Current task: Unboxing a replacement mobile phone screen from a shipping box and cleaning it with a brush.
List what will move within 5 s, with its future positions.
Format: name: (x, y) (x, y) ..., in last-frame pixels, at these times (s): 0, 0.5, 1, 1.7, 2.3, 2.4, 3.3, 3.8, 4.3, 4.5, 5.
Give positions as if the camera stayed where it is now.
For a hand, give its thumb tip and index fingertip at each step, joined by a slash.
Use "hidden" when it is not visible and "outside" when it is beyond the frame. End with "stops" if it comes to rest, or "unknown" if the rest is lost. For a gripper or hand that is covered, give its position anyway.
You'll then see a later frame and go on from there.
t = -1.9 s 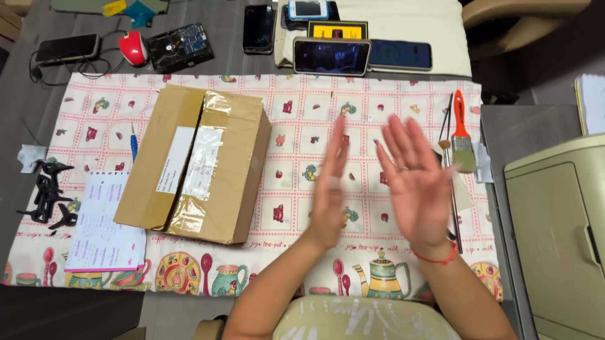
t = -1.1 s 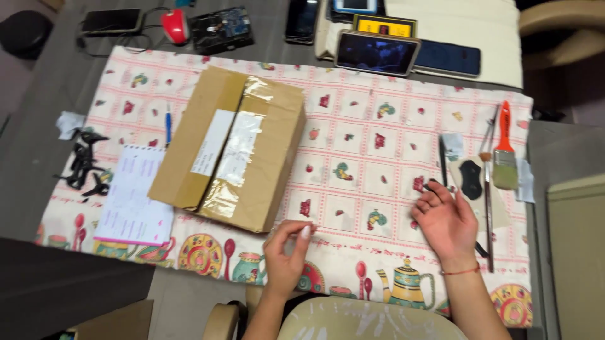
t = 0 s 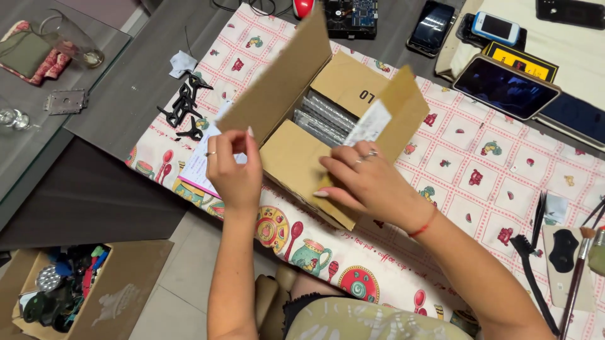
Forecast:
cardboard box: (323, 132) (344, 141) (341, 143) (345, 146) (336, 164) (337, 162) (347, 147) stops
left hand: (246, 134)/(243, 136) (292, 138)/(277, 119) (297, 133)/(288, 126) (298, 140)/(285, 135) (277, 231)/(280, 184) (285, 226)/(285, 182) (304, 207)/(271, 168) (303, 218)/(260, 169) (307, 213)/(266, 163) (305, 214)/(265, 161) (301, 214)/(262, 166)
right hand: (318, 195)/(321, 161) (412, 223)/(404, 219) (380, 199)/(365, 207) (386, 204)/(378, 205) (397, 135)/(405, 105) (384, 139)/(402, 90) (390, 90)/(389, 87) (368, 150)/(363, 140) (351, 174)/(351, 157) (351, 179)/(356, 169) (350, 161)/(349, 160)

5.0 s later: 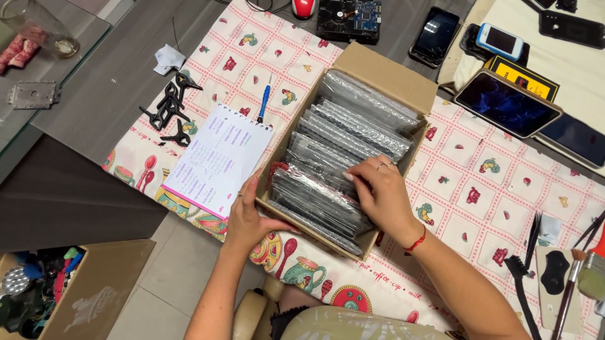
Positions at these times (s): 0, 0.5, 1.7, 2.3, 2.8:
cardboard box: (345, 161) (345, 161) (343, 162) (345, 164) (366, 178)
phone screen with orange flex cable: hidden (332, 169) (336, 171) (368, 177) (521, 203)
clear plastic sleeve: hidden (332, 163) (341, 166) (379, 175) (527, 201)
left hand: (294, 228)/(255, 179) (291, 229)/(253, 181) (293, 230)/(255, 180) (289, 234)/(252, 175) (388, 269)/(376, 239)
right hand: (349, 177)/(348, 177) (367, 164)/(364, 165) (387, 184)/(389, 148) (433, 163)/(441, 164) outside

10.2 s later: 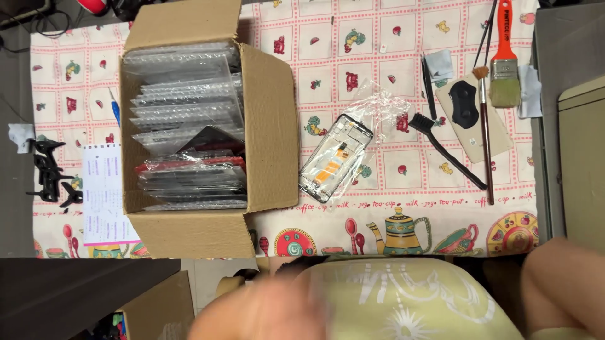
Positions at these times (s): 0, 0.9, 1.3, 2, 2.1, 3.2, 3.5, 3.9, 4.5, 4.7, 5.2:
phone screen with orange flex cable: (336, 158) (336, 164) (340, 133) (354, 128) (352, 128) (341, 133) (316, 144) (323, 158) (348, 148) (350, 149) (352, 164)
clear plastic sleeve: (348, 144) (346, 146) (329, 118) (342, 122) (343, 122) (436, 71) (471, 51) (341, 129) (348, 159) stops
left hand: (331, 209)/(307, 174) (350, 142)/(328, 140) (320, 115)/(317, 107) (330, 125)/(339, 116) (327, 124)/(341, 118) (321, 117)/(324, 118) (304, 115)/(320, 132) (312, 121)/(329, 136) (352, 132)/(339, 131) (356, 137)/(338, 130) (361, 147)/(351, 131)
right hand: (603, 193)/(592, 183) (372, 122)/(369, 124) (357, 153)/(357, 146) (403, 115)/(415, 139) (399, 115)/(412, 140) unknown

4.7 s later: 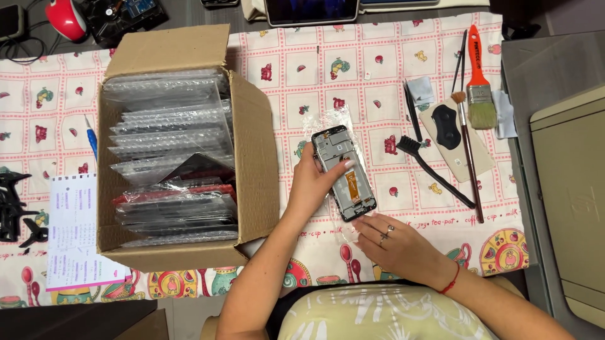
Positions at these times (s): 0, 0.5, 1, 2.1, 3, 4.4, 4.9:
phone screen with orange flex cable: (344, 174) (347, 189) (352, 196) (345, 206) stops
black toothbrush-style brush: (434, 173) (434, 173) (430, 193) (380, 201) (358, 192) (377, 186) (374, 185)
left hand: (349, 162)/(330, 155) (354, 172)/(342, 155) (356, 196)/(348, 166) (337, 237)/(317, 207) (335, 236)/(317, 201) stops
right hand: (358, 244)/(362, 241) (426, 188)/(431, 180) (436, 197)/(428, 175) (413, 221)/(395, 198) (384, 206)/(369, 181) (378, 200)/(378, 188) (375, 199)/(374, 196)

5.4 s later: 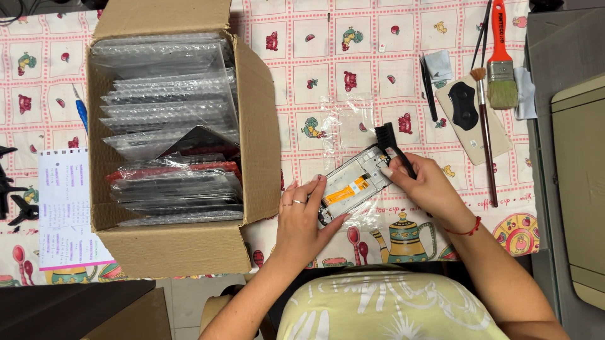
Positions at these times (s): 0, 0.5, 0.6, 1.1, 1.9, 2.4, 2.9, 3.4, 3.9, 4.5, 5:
black toothbrush-style brush: (399, 156) (424, 146) (418, 151) (417, 158) stops
black tweezers: (428, 89) (428, 89) (428, 89) (426, 80) (442, 135) (409, 176) (395, 173) stops
right hand: (389, 171)/(388, 173) (416, 162)/(419, 139) (418, 160)/(417, 143) (426, 100)/(433, 81) (438, 143)/(435, 123) (415, 183)/(406, 172) (410, 180)/(399, 172) (416, 179)/(406, 171) (410, 178)/(401, 173) stops

